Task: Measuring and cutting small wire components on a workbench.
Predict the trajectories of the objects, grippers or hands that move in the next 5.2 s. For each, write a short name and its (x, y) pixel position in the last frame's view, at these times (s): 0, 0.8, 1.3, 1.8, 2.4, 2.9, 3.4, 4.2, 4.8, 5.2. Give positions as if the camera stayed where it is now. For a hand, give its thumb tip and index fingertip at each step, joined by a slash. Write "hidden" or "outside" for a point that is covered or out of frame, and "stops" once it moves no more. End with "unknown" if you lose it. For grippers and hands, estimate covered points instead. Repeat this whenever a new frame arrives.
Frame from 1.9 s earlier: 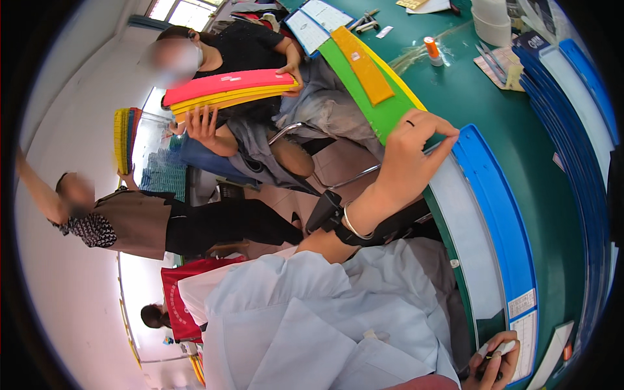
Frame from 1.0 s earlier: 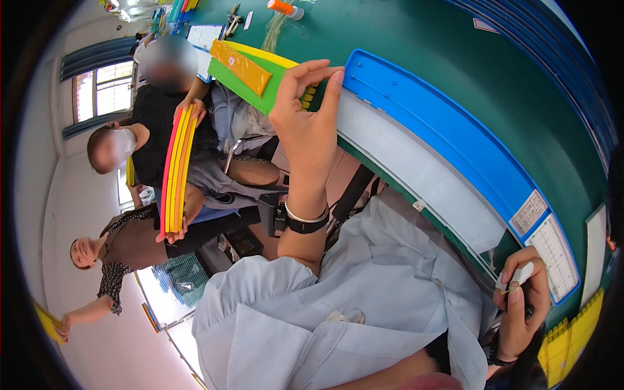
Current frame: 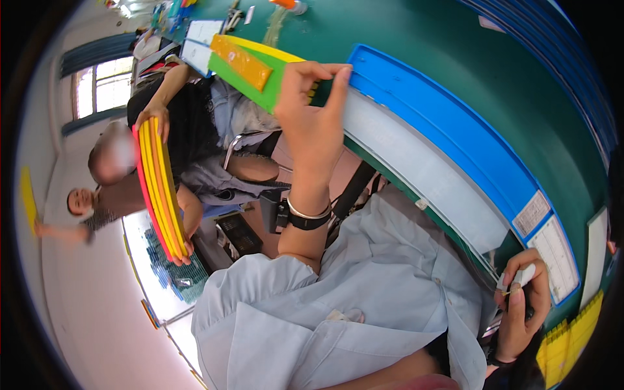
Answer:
black-handled cutting pliers: (526, 304) (524, 314) (529, 306) (526, 303) (524, 308) (520, 314) (520, 307) (553, 308) hidden hidden
left hand: (347, 72)/(332, 74) (379, 71)/(371, 57) (378, 137)/(349, 55) (200, 122)/(199, 76) (169, 154)/(158, 111) (149, 203)/(132, 187) (159, 178)/(143, 130) (159, 341)/(149, 341) unknown
right hand: (521, 283)/(516, 278) (530, 288)/(523, 283) (543, 282)/(535, 277) (541, 277)/(528, 279) (551, 279)/(536, 282) (550, 283)/(531, 285) (547, 276)/(534, 277) (555, 286)/(555, 289) unknown

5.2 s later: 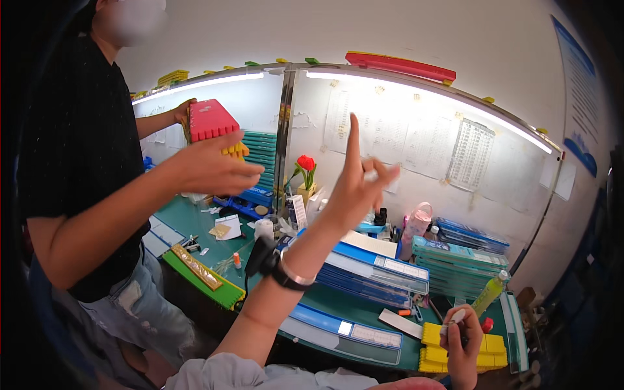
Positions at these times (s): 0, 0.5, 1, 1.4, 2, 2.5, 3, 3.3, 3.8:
black-handled cutting pliers: (460, 333) (456, 338) (446, 351) (455, 362) (440, 348) (433, 340) (437, 347) (442, 350) (442, 348)
left hand: (398, 170)/(354, 124) (347, 95)/(327, 83) (393, 124)/(366, 107) (409, 364)/(427, 335) (345, 340)/(349, 346) (293, 312)/(297, 318) (291, 303)/(288, 308) (292, 305)/(289, 309) (306, 311)/(307, 311)
right hand: (452, 322)/(452, 322) (449, 326)/(444, 325) (440, 338)/(437, 337) (447, 353)/(444, 347) (450, 331)/(444, 333) (436, 326)/(432, 328) (439, 332)/(437, 334) (443, 334)/(440, 338) (449, 331)/(444, 333)

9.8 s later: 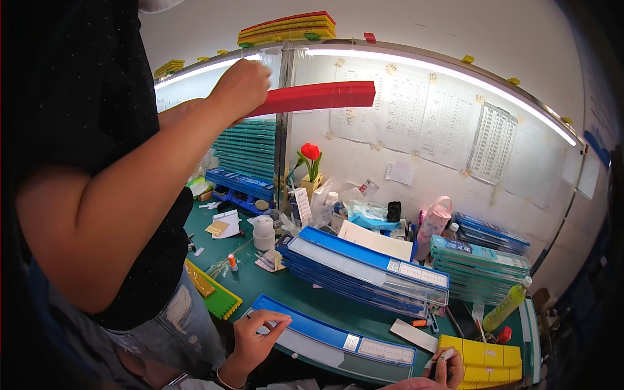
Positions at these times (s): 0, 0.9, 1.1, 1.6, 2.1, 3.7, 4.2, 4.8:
black-handled cutting pliers: (438, 370) (438, 369) (437, 374) (404, 372) (362, 368) hidden hidden (356, 365)
thin line with small metal hooks: hidden hidden hidden hidden (345, 372) (336, 388) (336, 388) (338, 368)
left hand: (287, 316)/(284, 313) (287, 320)/(285, 316) (284, 324)/(283, 322) (268, 307)/(264, 303) (251, 301)/(243, 294) (253, 302)/(240, 297) stops
right hand: (440, 357)/(438, 359) (440, 356)/(437, 357) (439, 361)/(437, 363) (398, 365)/(397, 366) (349, 370)/(349, 364) unknown

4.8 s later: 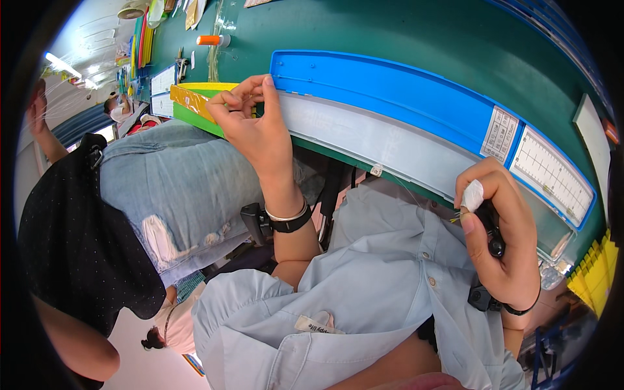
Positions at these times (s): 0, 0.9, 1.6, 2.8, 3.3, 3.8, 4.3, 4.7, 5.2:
black-handled cutting pliers: (490, 230) (497, 236) (487, 230) (490, 236) (495, 238) (582, 233) hidden (593, 264) (588, 231)
thin line with small metal hooks: (454, 218) (462, 224) (449, 216) (453, 222) (456, 225) (573, 195) (568, 201) (569, 205) (555, 194)
left hand: (269, 78)/(240, 97) (275, 79)/(247, 99) (263, 82)/(242, 95) (269, 83)/(249, 97) (299, 83)/(275, 91) (514, 149)/(512, 129) (546, 182)/(557, 175) (548, 191)/(560, 181) (534, 183)/(534, 162)
right hand: (466, 220)/(470, 206) (474, 223)/(478, 212) (462, 217)/(464, 204) (465, 223)/(468, 211) (474, 228)/(479, 217) (580, 203)/(590, 195) unknown

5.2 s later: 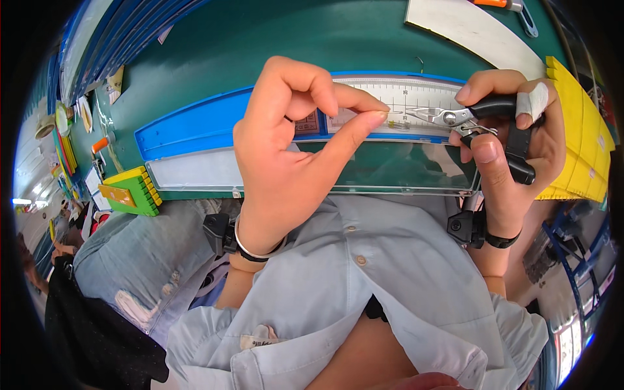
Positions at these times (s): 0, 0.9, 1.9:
black-handled cutting pliers: (478, 125) (472, 133) (463, 133)
thin line with small metal hooks: (400, 111) (402, 124) (397, 123)
left hand: (371, 115)/(325, 102) (377, 193)/(369, 122) (373, 183)/(371, 123)
right hand: (480, 137)/(520, 109) (484, 116)/(516, 125) (479, 111)/(509, 126)

